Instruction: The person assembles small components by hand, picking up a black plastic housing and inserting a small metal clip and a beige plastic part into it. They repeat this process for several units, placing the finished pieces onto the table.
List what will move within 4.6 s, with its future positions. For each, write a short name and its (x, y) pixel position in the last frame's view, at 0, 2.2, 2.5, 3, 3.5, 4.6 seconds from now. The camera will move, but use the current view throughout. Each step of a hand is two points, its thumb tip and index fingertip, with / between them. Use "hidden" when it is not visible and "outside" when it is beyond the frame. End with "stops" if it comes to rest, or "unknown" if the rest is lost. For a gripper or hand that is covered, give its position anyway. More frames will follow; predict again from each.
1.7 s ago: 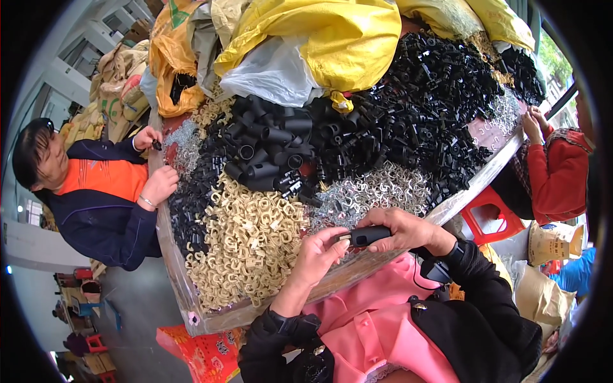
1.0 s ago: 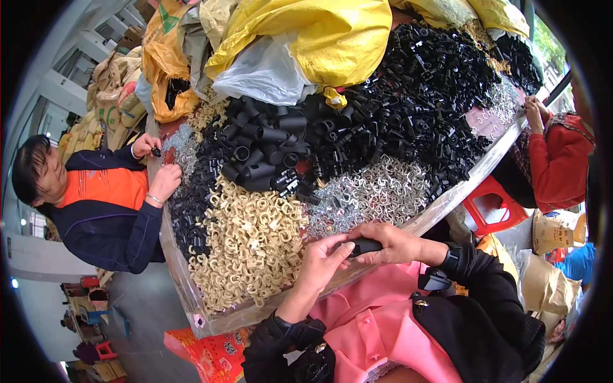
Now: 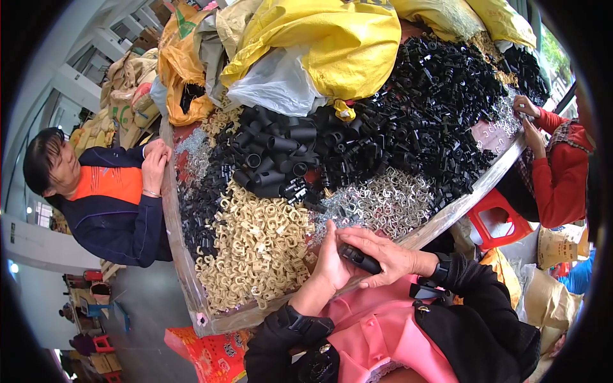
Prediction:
small black plastic insert: hidden (322, 215) (314, 250) (346, 255) (351, 241) (360, 235)
left hand: (324, 222)/(362, 225) (322, 221)/(323, 219) (325, 255)/(323, 243) (356, 255)/(353, 251) (355, 241)/(361, 237) (354, 241)/(361, 236)
right hand: (361, 287)/(345, 239) (354, 253)/(356, 248) (350, 249)/(353, 244) (361, 248)/(359, 252) (368, 242)/(368, 242) (395, 220)/(395, 213)

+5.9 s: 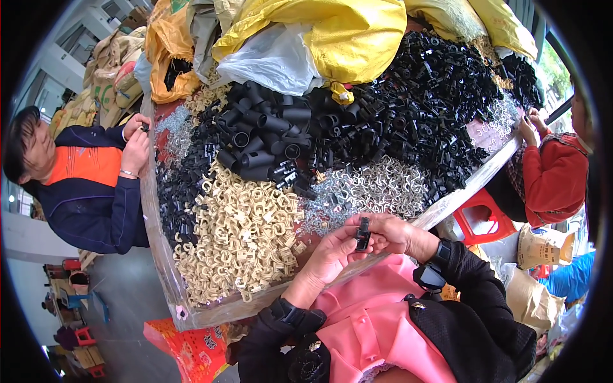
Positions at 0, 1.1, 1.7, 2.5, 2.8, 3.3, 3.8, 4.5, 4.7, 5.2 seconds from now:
small black plastic insert: (363, 235) (356, 229) (350, 234) (312, 249) (328, 242) (331, 233) (311, 231) (327, 228) (328, 228) (334, 235)
beige U-shaped plastic part: hidden hidden hidden (327, 245) (335, 233) (337, 242) (313, 237) hidden hidden hidden
left hand: (353, 238)/(363, 226) (346, 235)/(353, 228) (345, 244)/(351, 236) (307, 262)/(310, 249) (324, 255)/(328, 242) (327, 246)/(331, 236) (305, 240)/(313, 235) (327, 239)/(328, 231) (327, 240)/(329, 230) (327, 244)/(336, 236)
right hand: (362, 220)/(352, 226) (368, 227)/(370, 229) (360, 247)/(362, 240) (324, 243)/(322, 245) (338, 232)/(336, 235) (340, 235)/(342, 236) (336, 203)/(338, 196) (339, 229)/(341, 235) (339, 236)/(340, 237) (338, 252)/(337, 236)

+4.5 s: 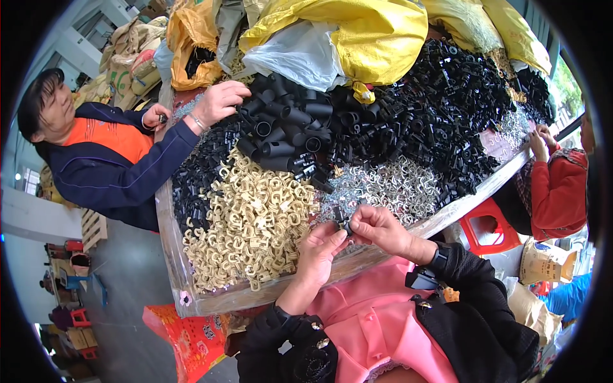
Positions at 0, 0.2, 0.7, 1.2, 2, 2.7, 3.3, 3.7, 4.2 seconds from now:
small black plastic insert: (342, 221) (343, 222) (349, 228) (327, 222) (313, 204) (328, 229) hidden hidden hidden
black cylindrical plastic housing: hidden hidden hidden hidden (347, 204) (354, 225) (369, 240) (398, 236) hidden
left hand: (341, 232)/(343, 225) (342, 233)/(344, 224) (342, 237)/(350, 230) (319, 229)/(327, 223) (295, 211)/(299, 198) (333, 230)/(333, 219) (349, 232)/(341, 209) (357, 236)/(355, 214) (390, 170)/(384, 154)
right hand: (354, 223)/(355, 229) (353, 230)/(355, 231) (352, 245)/(352, 230) (324, 143)/(324, 135) (345, 190)/(327, 183) (354, 200)/(343, 211) (378, 263)/(342, 232) (397, 244)/(384, 229) (440, 253)/(438, 242)

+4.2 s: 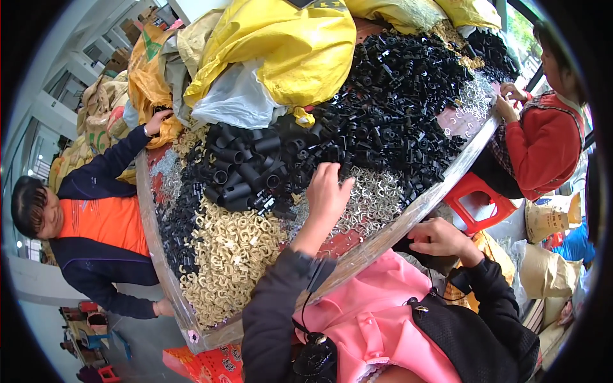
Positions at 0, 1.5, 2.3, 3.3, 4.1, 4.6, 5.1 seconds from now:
small black plastic insert: hidden (318, 255) (313, 248) (326, 246) (322, 238) (324, 235) (329, 241)
left hand: (348, 183)/(338, 169) (323, 250)/(328, 250) (321, 244)/(327, 244) (321, 256)/(329, 244) (314, 246)/(322, 238) (316, 244)/(326, 234) (316, 249)/(329, 239)
right hand: (417, 251)/(413, 240) (335, 260)/(332, 255) (332, 254)/(333, 248) (333, 258)/(330, 254) (360, 199)/(359, 195) (340, 231)/(337, 237) (340, 233)/(339, 244)

